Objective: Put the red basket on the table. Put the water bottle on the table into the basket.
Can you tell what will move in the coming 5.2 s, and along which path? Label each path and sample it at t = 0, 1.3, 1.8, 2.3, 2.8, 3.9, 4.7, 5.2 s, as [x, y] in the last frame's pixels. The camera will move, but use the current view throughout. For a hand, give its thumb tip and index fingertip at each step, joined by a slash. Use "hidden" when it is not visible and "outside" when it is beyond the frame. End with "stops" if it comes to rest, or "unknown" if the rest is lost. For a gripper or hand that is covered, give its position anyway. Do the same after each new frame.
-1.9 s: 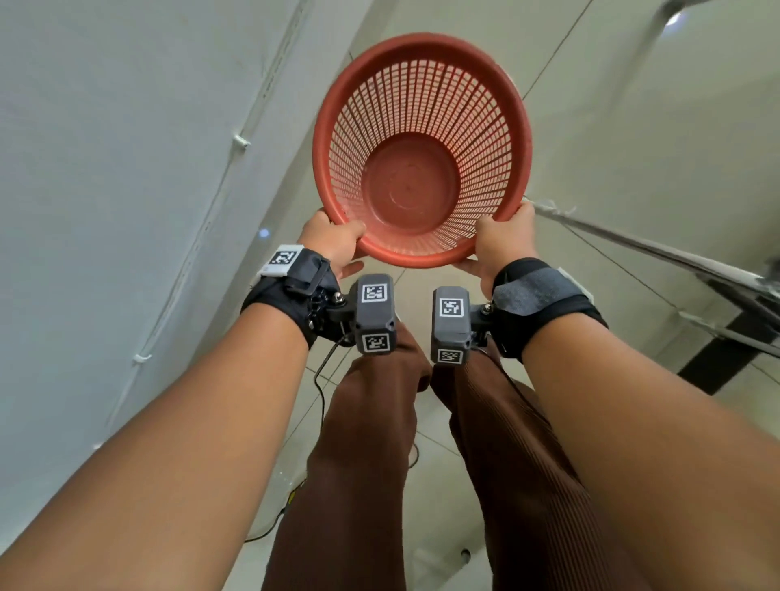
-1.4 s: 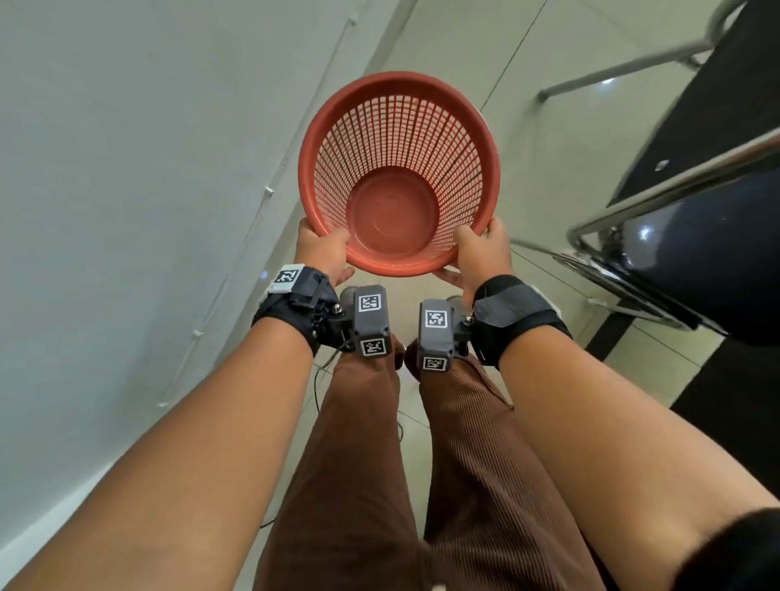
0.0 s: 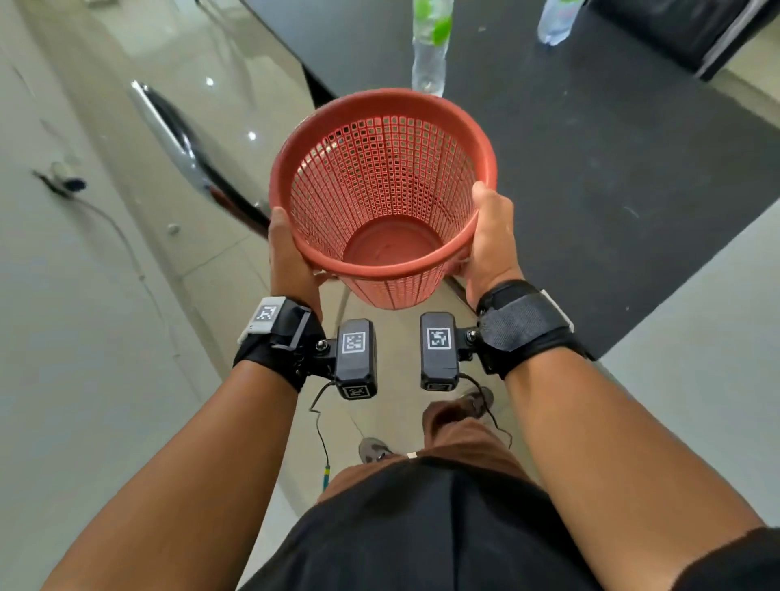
red plastic basket: [385, 199] [580, 218] [662, 242] [595, 206] [553, 186] [506, 187] outside outside
green-capped water bottle: [430, 41] [430, 41] [430, 41] [447, 167] [448, 38] [514, 231] outside outside
water bottle with pale blue cap: [559, 17] [559, 17] [559, 17] [559, 17] [559, 17] [559, 17] outside outside
left hand: [275, 206]/[312, 202] [489, 230]/[492, 224] [464, 297]/[463, 302] [434, 215]/[409, 196] [463, 85]/[438, 70] [533, 204]/[524, 179] outside/[751, 185] outside
right hand: [477, 183]/[466, 201] [630, 256]/[626, 267] [675, 271]/[669, 288] [596, 229]/[593, 249] [569, 213]/[562, 216] [542, 223]/[549, 229] outside outside

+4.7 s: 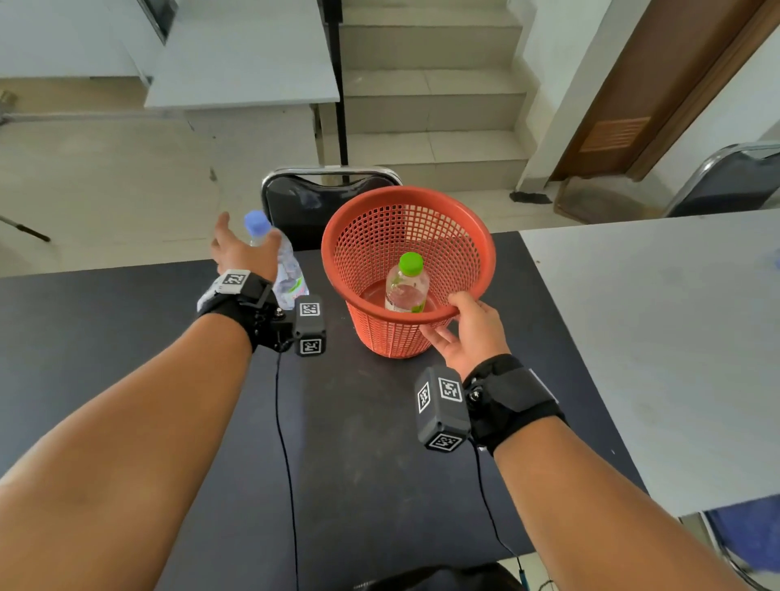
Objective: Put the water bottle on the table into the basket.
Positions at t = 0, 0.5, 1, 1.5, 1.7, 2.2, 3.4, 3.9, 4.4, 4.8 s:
red plastic basket: [406, 269] [483, 226] [509, 196] [529, 173] [520, 169] [517, 143] [451, 150] [444, 164] [447, 166] [450, 152]
green-capped water bottle: [406, 290] [406, 290] [406, 290] [535, 189] [532, 185] [514, 169] [434, 187] [424, 199] [428, 199] [433, 183]
water bottle with pale blue cap: [279, 262] [349, 211] [429, 134] [453, 207] [439, 224] [423, 202] [365, 212] [366, 227] [371, 226] [370, 212]
water bottle with bright blue cap: hidden hidden hidden [759, 102] [759, 102] [759, 102] [759, 102] [510, 120] [509, 67] [508, 103]
left hand: [280, 230]/[232, 215] [380, 161]/[361, 161] [473, 68]/[462, 64] [517, 138]/[502, 132] [512, 157]/[499, 148] [489, 158]/[448, 140] [431, 164]/[420, 159] [420, 174]/[414, 170] [422, 175]/[418, 171] [426, 164]/[425, 156]
right hand: [449, 298]/[451, 301] [521, 256]/[526, 261] [538, 219]/[538, 217] [547, 198]/[550, 194] [544, 191]/[546, 190] [550, 166]/[546, 166] [515, 131]/[527, 112] [498, 127]/[500, 124] [507, 66]/[509, 60] [469, 130]/[468, 124]

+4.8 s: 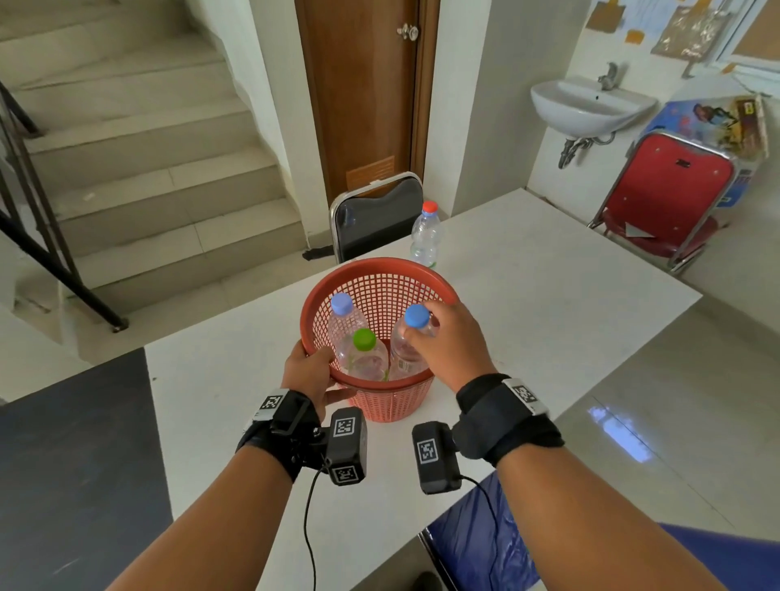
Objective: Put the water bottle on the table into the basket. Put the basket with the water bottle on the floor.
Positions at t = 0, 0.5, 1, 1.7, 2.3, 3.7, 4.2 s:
red plastic basket: [379, 336] [337, 337] [255, 431] outside hidden outside outside
green-capped water bottle: [366, 357] [322, 362] [240, 455] outside hidden outside outside
water bottle with pale blue cap: [346, 325] [298, 331] [207, 417] outside hidden outside outside
water bottle with bright blue cap: [411, 342] [345, 383] outside outside hidden outside outside
red-capped water bottle: [425, 236] [425, 236] [395, 404] hidden hidden outside outside
left hand: [331, 350]/[334, 338] [278, 362]/[283, 346] [173, 458]/[190, 429] outside unknown
right hand: [402, 322]/[416, 303] [420, 288]/[426, 278] [402, 376]/[422, 331] unknown

